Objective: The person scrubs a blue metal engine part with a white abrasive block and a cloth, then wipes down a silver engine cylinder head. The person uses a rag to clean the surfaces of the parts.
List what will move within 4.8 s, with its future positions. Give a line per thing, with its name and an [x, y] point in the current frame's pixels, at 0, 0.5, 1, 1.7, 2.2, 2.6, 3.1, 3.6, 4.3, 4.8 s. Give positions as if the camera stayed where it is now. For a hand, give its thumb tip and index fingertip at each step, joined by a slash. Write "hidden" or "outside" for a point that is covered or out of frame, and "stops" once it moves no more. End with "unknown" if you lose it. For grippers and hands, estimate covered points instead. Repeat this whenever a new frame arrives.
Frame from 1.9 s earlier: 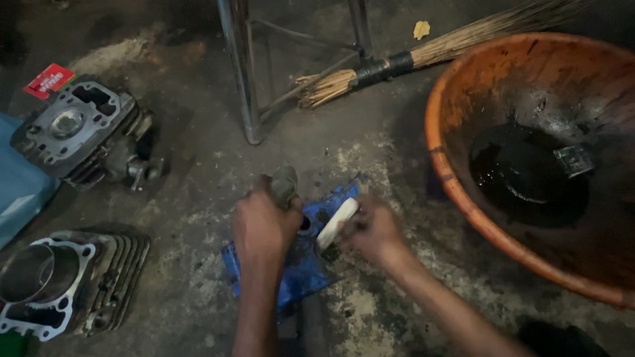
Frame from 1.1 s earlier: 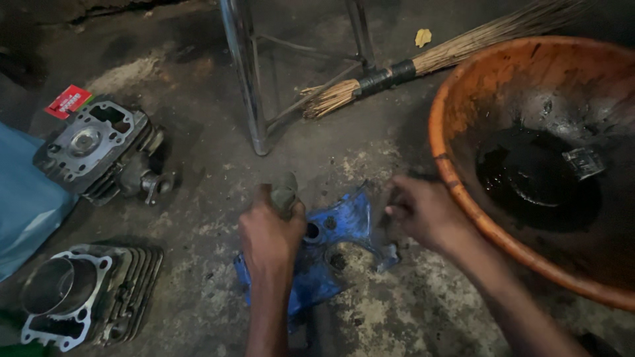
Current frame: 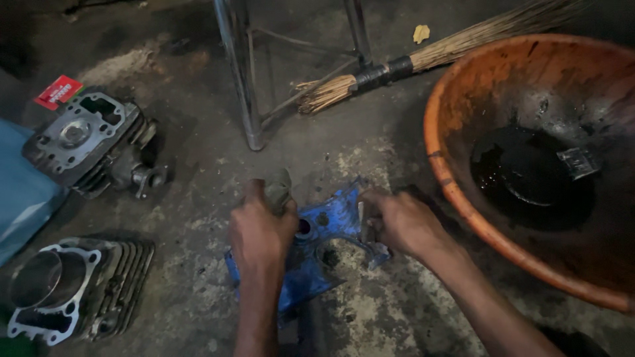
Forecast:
white abrasive block: [365, 218] [370, 225] [364, 214] [368, 223] [364, 223] [362, 225] [361, 210] [374, 196] [368, 214] [372, 209]
right hand: [379, 225]/[362, 197] [375, 231]/[365, 203] [376, 232]/[357, 201] [377, 228]/[367, 215] [370, 232]/[362, 220] [369, 229]/[367, 221] [361, 222]/[365, 220] [380, 208]/[371, 200] [396, 237]/[404, 230] [383, 219]/[382, 237]

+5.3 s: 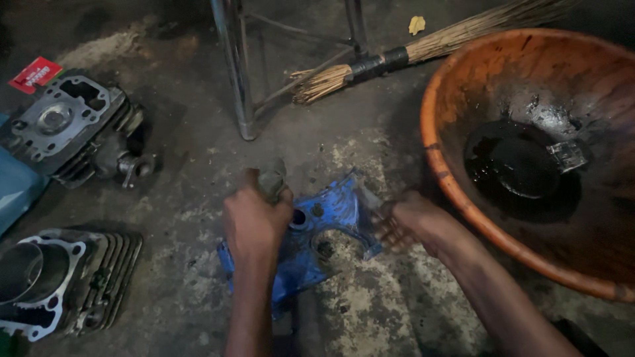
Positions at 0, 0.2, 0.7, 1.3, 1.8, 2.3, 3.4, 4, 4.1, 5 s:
white abrasive block: [369, 198] [370, 200] [364, 189] [366, 198] [363, 190] [357, 202] [361, 207] [373, 209] [374, 209] [368, 221]
right hand: [380, 211]/[375, 227] [379, 210]/[380, 225] [372, 196]/[375, 219] [375, 204]/[385, 225] [375, 204]/[369, 177] [369, 212]/[358, 191] [372, 208]/[366, 199] [381, 202]/[379, 199] [387, 207]/[380, 200] [388, 225]/[386, 225]

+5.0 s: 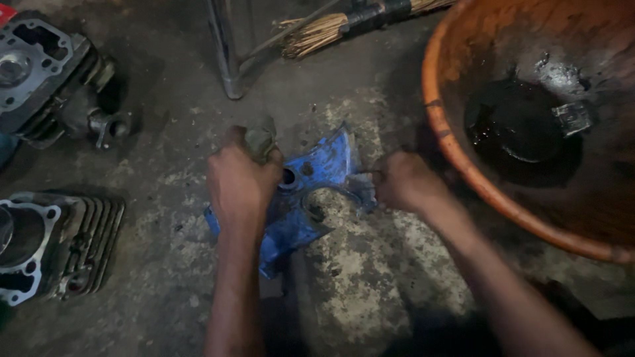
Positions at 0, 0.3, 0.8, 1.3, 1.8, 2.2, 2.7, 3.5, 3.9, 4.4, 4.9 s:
white abrasive block: [361, 182] [363, 186] [367, 161] [357, 171] [353, 169] [352, 161] [352, 165] [348, 164] [348, 158] [343, 167] [322, 175]
right hand: [382, 187]/[380, 187] [375, 182]/[375, 175] [372, 163]/[372, 153] [362, 154]/[363, 137] [359, 161]/[358, 143] [361, 157]/[351, 143] [361, 163]/[351, 152] [353, 152]/[348, 135] [356, 155]/[355, 145] [357, 154]/[349, 150] [339, 172]/[335, 167]

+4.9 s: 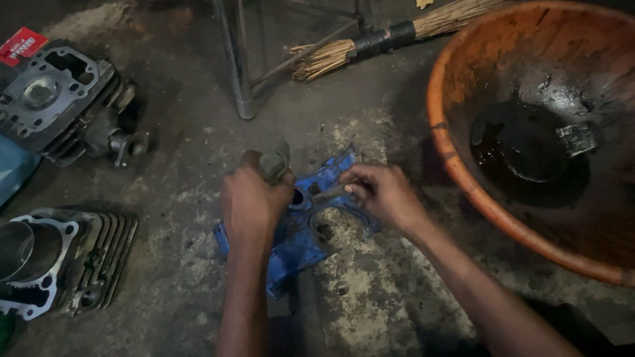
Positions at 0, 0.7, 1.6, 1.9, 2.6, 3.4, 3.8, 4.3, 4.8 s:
white abrasive block: [330, 193] [318, 208] [330, 204] [316, 213] [313, 226] [332, 234] [333, 231] [321, 222] [316, 224]
right hand: [348, 191]/[343, 185] [336, 209]/[334, 206] [342, 194]/[334, 185] [316, 220]/[314, 207] [321, 219]/[313, 211] [330, 230]/[325, 226] [337, 221]/[329, 221] [328, 217]/[316, 201] [322, 218]/[317, 207]

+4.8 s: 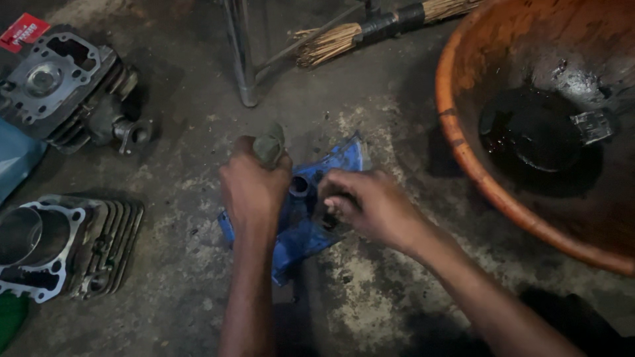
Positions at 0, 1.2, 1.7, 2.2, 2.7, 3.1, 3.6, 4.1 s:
blue metal engine cover: [298, 210] [295, 210] [296, 211] [297, 209] [277, 237] stops
white abrasive block: [320, 210] [317, 212] [320, 213] [334, 212] [362, 118] [350, 163] [324, 164] [324, 143]
grey-green rag: [269, 145] [270, 148] [269, 148] [271, 145] [279, 123] [314, 130] [287, 126] [133, 144]
left hand: [282, 157]/[260, 143] [284, 159]/[260, 143] [286, 161]/[258, 142] [285, 158]/[261, 143] [308, 124]/[270, 109] [328, 129]/[347, 127] [298, 117]/[324, 126] [104, 126]/[133, 141]
right hand: [327, 205]/[322, 193] [332, 211]/[324, 208] [337, 213]/[315, 198] [357, 218]/[332, 199] [393, 124]/[381, 126] [346, 177]/[346, 175] [322, 167]/[310, 179] [355, 171]/[339, 170]

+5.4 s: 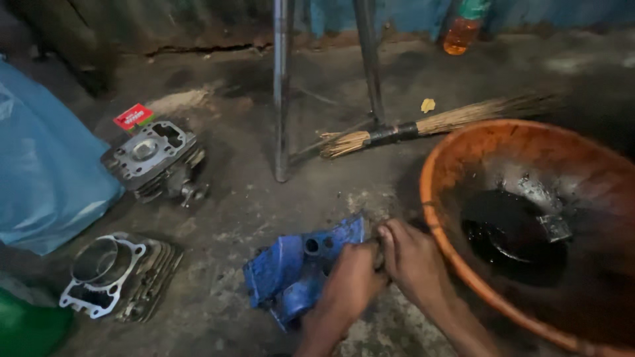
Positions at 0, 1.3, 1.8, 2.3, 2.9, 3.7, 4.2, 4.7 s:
blue metal engine cover: [301, 268] [301, 268] [301, 268] [301, 268] [301, 268] [312, 275] [299, 253] [312, 260]
white abrasive block: [378, 253] [395, 229] [339, 248] [352, 238] [365, 227] [356, 237] [367, 244] [369, 241]
grey-green rag: [369, 253] [284, 234] [324, 243] [354, 253] [189, 228] [236, 255] stops
left hand: [388, 271]/[380, 257] [280, 245]/[280, 276] [308, 243]/[337, 246] [343, 248]/[344, 233] [176, 240]/[175, 233] [305, 240]/[289, 234] [297, 237]/[276, 237] [308, 236]/[287, 229]
right hand: [382, 232]/[382, 227] [400, 222]/[393, 225] [341, 257]/[341, 250] [342, 266]/[337, 269] [367, 239]/[360, 242] [362, 247]/[357, 248] [374, 246]/[370, 235] [375, 241]/[377, 230]

